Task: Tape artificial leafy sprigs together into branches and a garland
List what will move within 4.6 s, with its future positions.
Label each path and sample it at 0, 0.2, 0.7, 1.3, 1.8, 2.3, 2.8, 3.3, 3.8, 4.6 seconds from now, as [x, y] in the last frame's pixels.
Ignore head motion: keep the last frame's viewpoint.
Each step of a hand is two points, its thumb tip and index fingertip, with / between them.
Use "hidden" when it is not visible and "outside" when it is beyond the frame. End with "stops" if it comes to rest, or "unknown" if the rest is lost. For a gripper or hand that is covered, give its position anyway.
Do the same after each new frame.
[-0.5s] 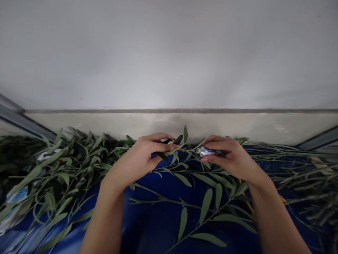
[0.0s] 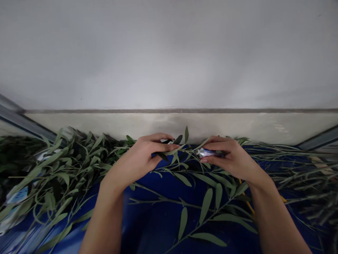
small white and purple glue tube: [209, 152] [209, 152] [212, 150] [200, 138] [191, 139] stops
artificial olive branch: [169, 150] [169, 150] [166, 149] [156, 146] [157, 145] [158, 145] [170, 148] stops
small leafy sprig: hidden hidden hidden hidden [223, 146] [223, 146] [223, 146] [223, 146] [220, 144] [238, 133]
left hand: [161, 151]/[180, 151] [160, 152]/[179, 151] [159, 151]/[176, 150] [155, 148]/[165, 147] [158, 147]/[164, 149] [161, 147]/[167, 147] [164, 151]/[175, 152] [167, 152]/[180, 152] [164, 153]/[178, 153] [164, 151]/[178, 150]
right hand: [199, 160]/[202, 160] [200, 159]/[201, 157] [208, 158]/[205, 151] [198, 140]/[204, 137] [193, 140]/[195, 138] [192, 142]/[194, 144] [230, 141]/[228, 142] [205, 161]/[199, 159] [221, 146]/[221, 145] [224, 139]/[229, 137]

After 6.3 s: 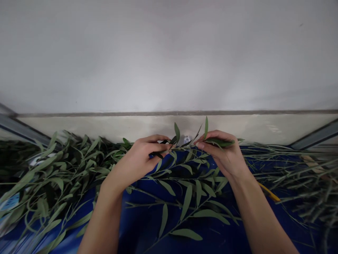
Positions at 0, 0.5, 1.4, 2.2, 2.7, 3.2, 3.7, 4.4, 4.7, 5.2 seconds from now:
small white and purple glue tube: [187, 140] [187, 140] [187, 140] [190, 141] [209, 138] [221, 135] [228, 142] [221, 144] stops
artificial olive branch: [167, 150] [168, 149] [168, 149] [169, 165] [169, 165] [169, 165] hidden hidden hidden hidden
artificial olive branch: [191, 213] [191, 213] [191, 213] [191, 213] [194, 202] [204, 183] [180, 142] [183, 145] stops
left hand: [166, 151]/[174, 154] [170, 150]/[178, 153] [168, 153]/[174, 156] [172, 170]/[177, 148] [198, 222]/[196, 206] [204, 194]/[206, 196] [171, 144]/[181, 139] [174, 147]/[186, 142] [173, 147]/[185, 142] [175, 148]/[188, 144]
right hand: [197, 146]/[203, 141] [197, 144]/[205, 141] [206, 144]/[208, 142] [186, 142]/[191, 143] [206, 138]/[210, 138] [217, 134]/[223, 133] [226, 142]/[221, 139] [214, 145]/[210, 142] stops

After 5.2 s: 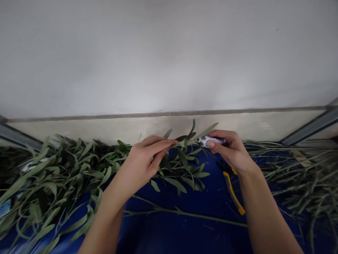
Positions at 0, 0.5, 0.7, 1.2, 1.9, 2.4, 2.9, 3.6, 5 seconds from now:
small white and purple glue tube: [210, 142] [209, 142] [210, 142] [211, 142] [212, 143] [212, 142] [234, 137] [194, 141] [192, 144]
artificial olive branch: [175, 145] [176, 145] [176, 146] [176, 145] [176, 146] [176, 145] [164, 141] [152, 141] [183, 148]
left hand: [167, 149]/[179, 144] [168, 149]/[180, 143] [167, 149]/[180, 143] [168, 149]/[181, 143] [168, 151]/[181, 144] [168, 150]/[181, 144] [159, 146]/[169, 142] [153, 145]/[161, 144] [172, 152]/[181, 150]
right hand: [205, 143]/[203, 140] [204, 143]/[202, 141] [205, 144]/[203, 141] [205, 144]/[204, 139] [207, 144]/[203, 141] [209, 143]/[205, 139] [238, 141]/[236, 131] [195, 143]/[195, 140] [236, 143]/[238, 145]

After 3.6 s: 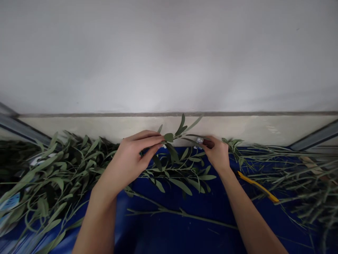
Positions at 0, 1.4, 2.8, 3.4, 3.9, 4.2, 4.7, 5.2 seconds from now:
artificial olive branch: [165, 141] [188, 150] [180, 146] [180, 146] [182, 146] [186, 148] [181, 152] hidden
bunch of leafy olive branches: [173, 173] [173, 173] [173, 173] [173, 173] [173, 173] [173, 173] [173, 173] [186, 173]
small leafy sprig: [233, 148] [233, 148] [226, 131] [221, 132] [221, 132] [220, 134] [213, 138] hidden
left hand: [162, 145]/[169, 144] [179, 153]/[189, 151] [174, 149]/[185, 147] [175, 150]/[186, 146] [177, 151]/[187, 149] [183, 154]/[192, 154] [171, 153]/[181, 151] [177, 191]/[193, 159]
right hand: [200, 144]/[201, 140] [244, 146]/[247, 148] [213, 136]/[221, 133] [208, 135]/[219, 141] [207, 135]/[219, 140] [208, 136]/[220, 140] [223, 135]/[225, 133] [240, 130]/[237, 136]

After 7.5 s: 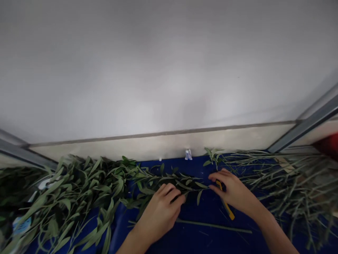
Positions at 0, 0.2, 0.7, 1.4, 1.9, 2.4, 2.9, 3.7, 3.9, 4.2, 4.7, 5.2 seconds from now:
small leafy sprig: [212, 157] [212, 157] [212, 157] [212, 157] [212, 157] [212, 157] [212, 157] [212, 157] [212, 157] [212, 157] [214, 155] [237, 157]
bare forked green stem: [185, 222] [185, 222] [190, 221] [203, 171] [186, 195] [178, 191] [183, 190] [141, 199] [161, 205] [189, 217] [180, 216] [175, 231]
left hand: [179, 201]/[187, 200] [184, 196]/[191, 194] [183, 220]/[181, 216] [148, 165]/[152, 151] [173, 168]/[171, 157] [173, 180]/[168, 166] [178, 187]/[171, 172] [128, 183]/[132, 168] [159, 180]/[163, 165] [205, 189]/[204, 167] [194, 193]/[193, 172] [195, 208]/[190, 199]
right hand: [211, 185]/[207, 181] [213, 189]/[211, 193] [203, 220]/[203, 213] [235, 183]/[241, 194] [204, 214]/[210, 229] [207, 218]/[206, 227] [218, 223]/[212, 230] [214, 227]/[218, 241] [221, 216]/[219, 226] [222, 165]/[222, 166] [210, 155]/[213, 162] [234, 166]/[230, 164]

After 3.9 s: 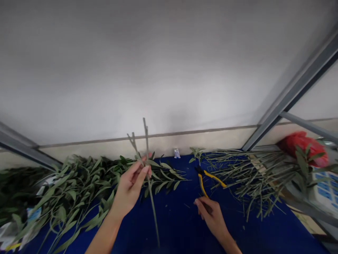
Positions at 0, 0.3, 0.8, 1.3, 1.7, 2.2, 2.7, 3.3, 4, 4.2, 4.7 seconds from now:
small white and purple glue tube: [176, 153] [176, 153] [176, 153] [176, 153] [176, 153] [177, 154] [188, 163] [195, 182] stops
small leafy sprig: [196, 154] [196, 154] [196, 153] [206, 152] [190, 167] hidden hidden [189, 166] stops
bare forked green stem: [149, 183] [169, 191] [163, 194] [158, 201] [155, 208] [151, 208] [151, 212] [158, 223] [155, 226] stops
left hand: [149, 166]/[152, 158] [179, 172]/[182, 159] [173, 177]/[175, 164] [172, 185]/[171, 181] [159, 172]/[161, 171] [147, 173]/[158, 164] [161, 185]/[156, 172] [181, 193]/[170, 182] [182, 195]/[173, 186] stops
right hand: [196, 198]/[196, 207] [202, 161]/[202, 162] [193, 154]/[195, 159] [203, 158]/[202, 158] [186, 171]/[191, 172] [174, 154]/[177, 156] [188, 161]/[188, 161] [190, 182]/[189, 188] [190, 184]/[189, 187] [188, 185]/[188, 189] [189, 184]/[188, 189]

